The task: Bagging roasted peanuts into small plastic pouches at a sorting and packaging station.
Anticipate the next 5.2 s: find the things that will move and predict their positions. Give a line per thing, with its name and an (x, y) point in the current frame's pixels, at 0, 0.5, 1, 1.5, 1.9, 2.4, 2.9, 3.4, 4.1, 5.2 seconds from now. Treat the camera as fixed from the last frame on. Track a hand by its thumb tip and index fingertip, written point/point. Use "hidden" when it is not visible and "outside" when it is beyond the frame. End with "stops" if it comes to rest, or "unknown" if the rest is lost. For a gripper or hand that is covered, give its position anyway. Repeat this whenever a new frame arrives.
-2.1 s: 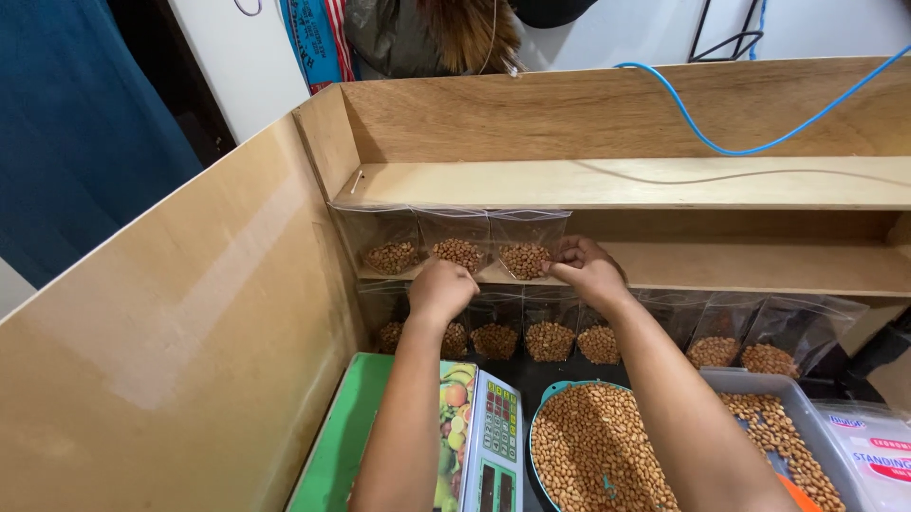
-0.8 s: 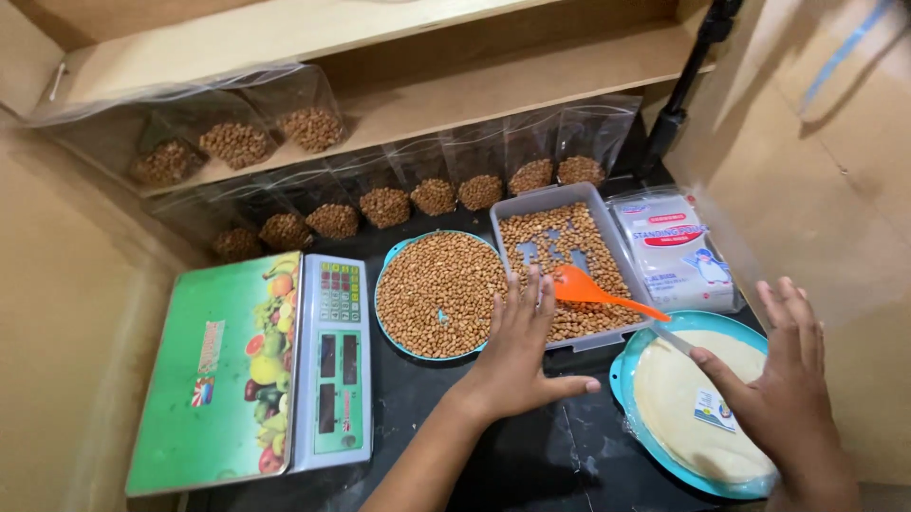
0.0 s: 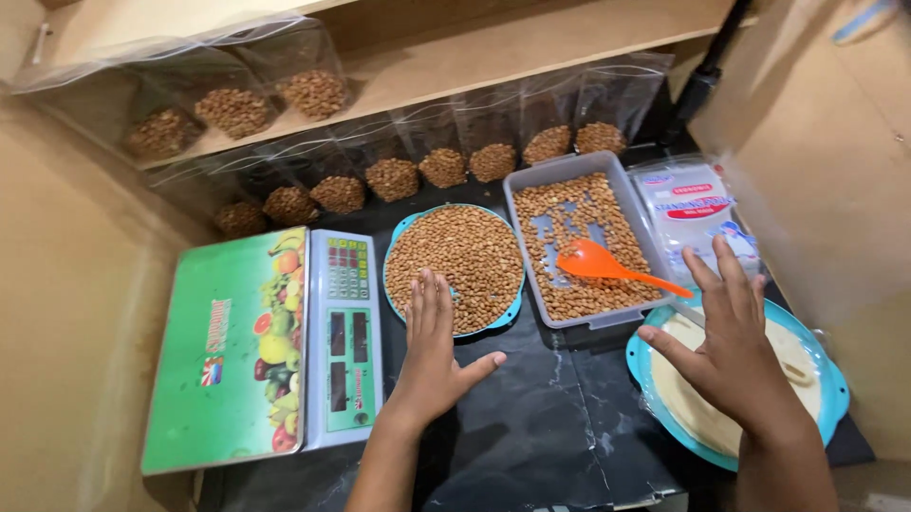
pack of clear plastic standing pouches: (693, 218) (693, 218) (693, 218) (693, 218) (693, 218) (685, 205) (681, 212) (761, 166) (445, 199) (479, 257)
left hand: (502, 358)/(437, 276) (529, 357)/(471, 272) (524, 354)/(467, 270) (553, 345)/(504, 261) (721, 313)/(689, 208) (746, 293)/(707, 204) (742, 285)/(704, 199) (715, 269)/(663, 162) (355, 208)/(370, 195) (447, 254)/(432, 218)
right hand: (644, 337)/(689, 251) (722, 343)/(798, 263) (713, 337)/(780, 257) (773, 307)/(870, 240) (732, 250)/(782, 213) (728, 248)/(786, 203) (718, 243)/(758, 209) (797, 216)/(861, 164) (458, 267)/(472, 208) (524, 235)/(508, 219)

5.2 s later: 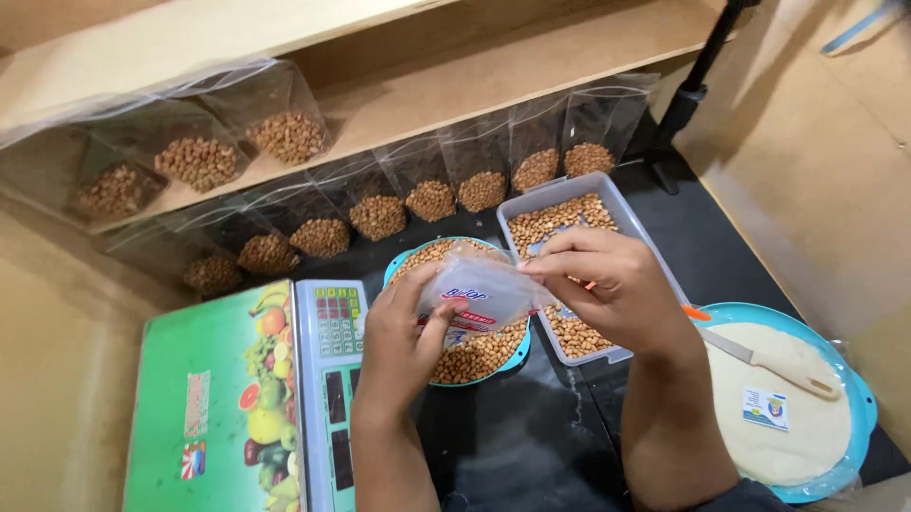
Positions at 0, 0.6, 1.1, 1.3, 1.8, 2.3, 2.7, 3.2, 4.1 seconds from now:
pack of clear plastic standing pouches: (481, 294) (492, 285) (497, 295) (502, 297) (474, 236) (456, 244) (441, 241) (439, 241) (446, 251)
left hand: (459, 302)/(439, 266) (489, 301)/(475, 264) (494, 307)/(491, 278) (495, 310)/(500, 278) (426, 268)/(342, 253) (409, 254)/(442, 227) (395, 255)/(419, 226) stops
right hand: (543, 278)/(526, 263) (546, 272)/(530, 250) (528, 311)/(527, 279) (531, 315)/(520, 291) (541, 259)/(532, 234) (520, 284)/(503, 283) (511, 292)/(501, 291) (513, 284)/(498, 284) (523, 309)/(542, 294)

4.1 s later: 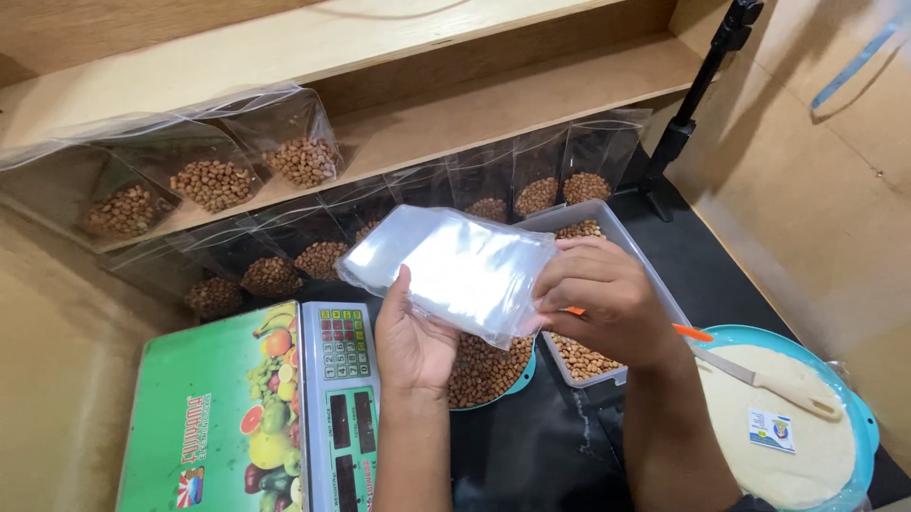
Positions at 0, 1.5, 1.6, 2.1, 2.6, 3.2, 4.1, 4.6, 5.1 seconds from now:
pack of clear plastic standing pouches: (451, 270) (477, 275) (485, 278) (462, 273) (459, 272) (461, 268) (476, 256) (505, 245) (598, 190)
single empty clear zip pouch: hidden (581, 205) (573, 210) (536, 259) (474, 297) (435, 308) (441, 317) (462, 321) (428, 289)
left hand: (401, 271)/(423, 249) (429, 265)/(455, 241) (443, 266)/(460, 241) (451, 276)/(443, 257) (473, 283)/(454, 249) (443, 297)/(434, 251) (441, 313)/(451, 252) (461, 316)/(481, 258) (426, 302)/(437, 231)
right hand: (528, 326)/(547, 311) (677, 219)/(693, 212) (647, 216)/(686, 186) (572, 240)/(605, 202) (523, 270)/(554, 252) (564, 232)/(591, 189) (555, 257)/(532, 236) (587, 241)/(564, 213) (663, 218)/(669, 177)

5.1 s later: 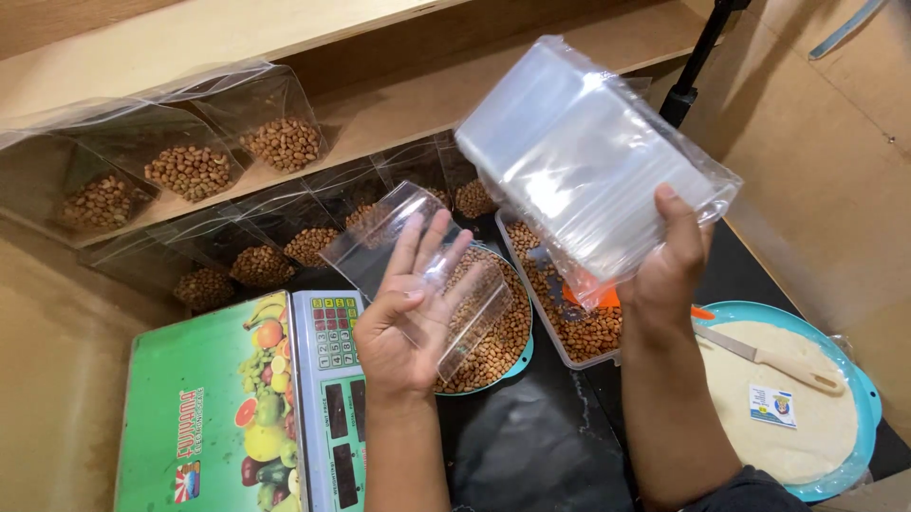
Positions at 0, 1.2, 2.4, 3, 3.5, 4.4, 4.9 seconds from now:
pack of clear plastic standing pouches: (591, 168) (477, 222) (456, 230) stops
single empty clear zip pouch: (416, 277) (421, 303) stops
left hand: (413, 291)/(424, 216) (407, 266)/(428, 220) (402, 259)/(425, 229) stops
right hand: (658, 195)/(664, 151) (542, 242)/(532, 209) (516, 268)/(510, 223) (515, 269)/(509, 223) (514, 270)/(505, 224) stops

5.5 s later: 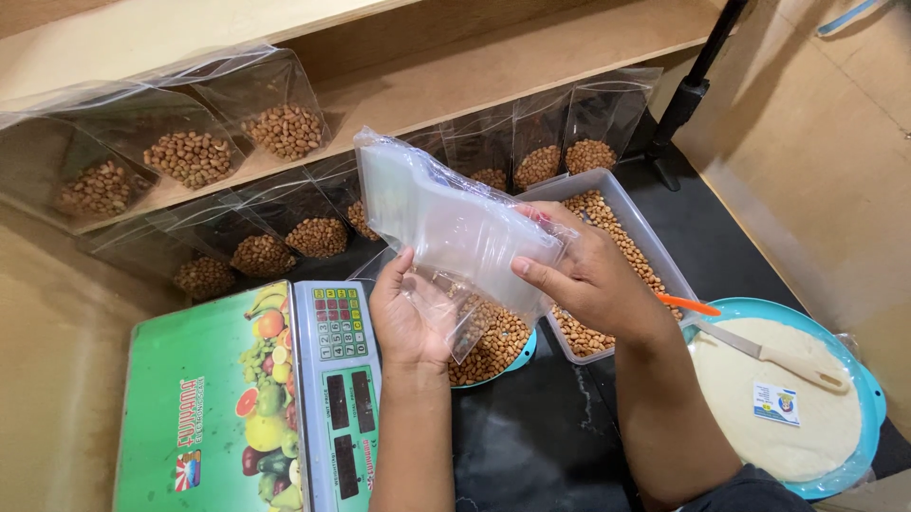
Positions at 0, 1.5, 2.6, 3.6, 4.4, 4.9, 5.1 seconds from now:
pack of clear plastic standing pouches: (458, 226) (454, 227) (804, 194) (746, 217) (757, 224) (712, 236) (709, 235)
single empty clear zip pouch: (426, 296) (424, 296) (617, 318) (683, 250) (681, 244) (664, 241) (663, 240)
left hand: (406, 250)/(429, 223) (403, 251)/(426, 223) (624, 296)/(631, 254) (700, 239)/(691, 191) (702, 236)/(690, 189) (688, 231)/(675, 186) (686, 229)/(673, 186)
right hand: (516, 264)/(510, 217) (512, 266)/(509, 214) (893, 259)/outside (811, 249)/(831, 226) (825, 276)/(851, 235) (781, 290)/(777, 262) (794, 292)/(779, 259)

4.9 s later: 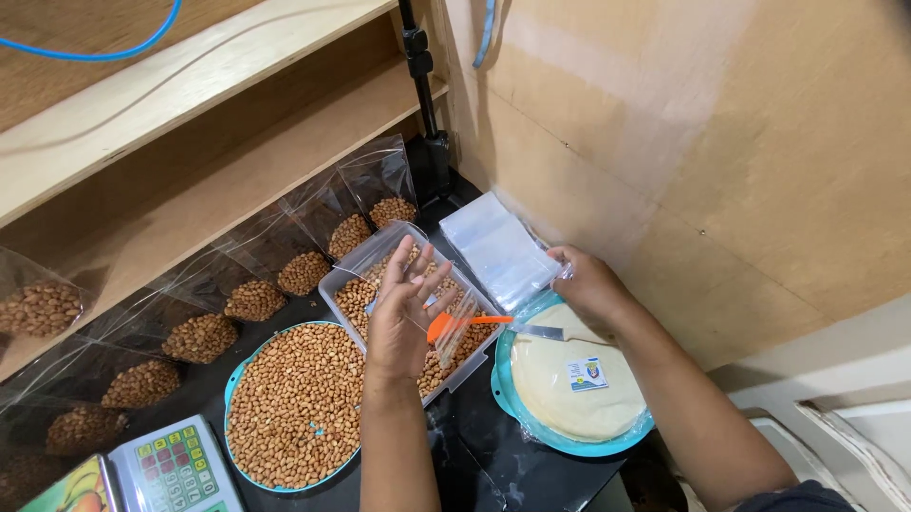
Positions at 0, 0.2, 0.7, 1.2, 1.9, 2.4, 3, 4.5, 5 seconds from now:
single empty clear zip pouch: (410, 294) (408, 294) (392, 292) (292, 333) (301, 395) (276, 370) (287, 369) stops
left hand: (416, 284)/(409, 238) (413, 282)/(407, 239) (394, 287)/(393, 242) (269, 361)/(274, 315) (319, 429)/(290, 416) (316, 424)/(296, 410) stops
right hand: (550, 285)/(544, 260) (562, 282)/(546, 256) (537, 295)/(554, 244) (399, 335)/(391, 302) (326, 389)/(322, 377) (317, 409)/(306, 398) (322, 411)/(315, 404) stops

